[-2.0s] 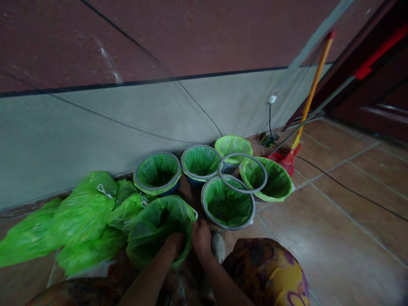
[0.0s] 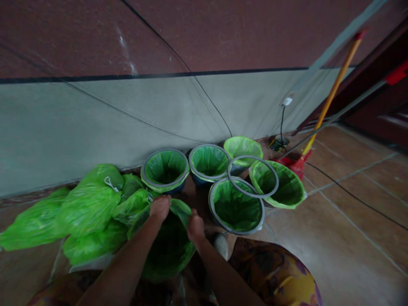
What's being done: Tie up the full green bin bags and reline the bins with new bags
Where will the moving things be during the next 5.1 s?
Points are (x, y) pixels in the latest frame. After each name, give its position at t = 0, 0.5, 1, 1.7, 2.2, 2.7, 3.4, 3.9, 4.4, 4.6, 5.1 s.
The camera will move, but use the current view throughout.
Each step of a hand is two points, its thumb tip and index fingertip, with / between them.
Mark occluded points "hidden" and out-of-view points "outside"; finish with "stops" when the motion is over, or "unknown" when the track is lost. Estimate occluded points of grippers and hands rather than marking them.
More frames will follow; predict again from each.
green bin liner: (164, 238) (176, 224) (173, 227) (173, 229) (173, 228) (172, 227) (173, 231) (175, 228) (175, 225) stops
blue plastic bin: (164, 238) (176, 227) stops
gray plastic bin ring: (253, 177) (253, 177) (253, 177) (253, 177) (253, 177) (253, 177) (253, 177) (253, 177) (253, 176) (254, 176) (239, 155)
left hand: (170, 204)/(172, 202) (168, 211)/(167, 198) (177, 208)/(174, 206) (175, 213)/(172, 214) unknown
right hand: (193, 218)/(189, 213) (190, 239)/(193, 234) (204, 223)/(206, 219) (197, 208)/(196, 201) (198, 196)/(196, 196) (197, 207)/(197, 203) (180, 197)/(181, 197) (191, 201)/(193, 196) (254, 190)/(252, 191) (248, 191)/(250, 190) (238, 183)/(238, 184)

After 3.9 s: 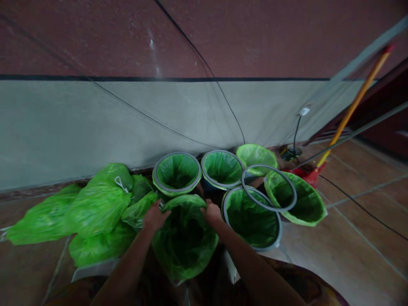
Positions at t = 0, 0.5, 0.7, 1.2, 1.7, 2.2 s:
gray plastic bin ring: (269, 188) (269, 187) (270, 187) (259, 164) (186, 236) (186, 231)
left hand: (168, 211)/(161, 202) (157, 229)/(150, 224) (176, 251)/(177, 241) (180, 270)/(182, 267) unknown
right hand: (203, 208)/(204, 202) (270, 202)/(268, 203) (264, 202)/(266, 202) (258, 194)/(259, 195) (214, 245)/(214, 246) (219, 232)/(221, 219)

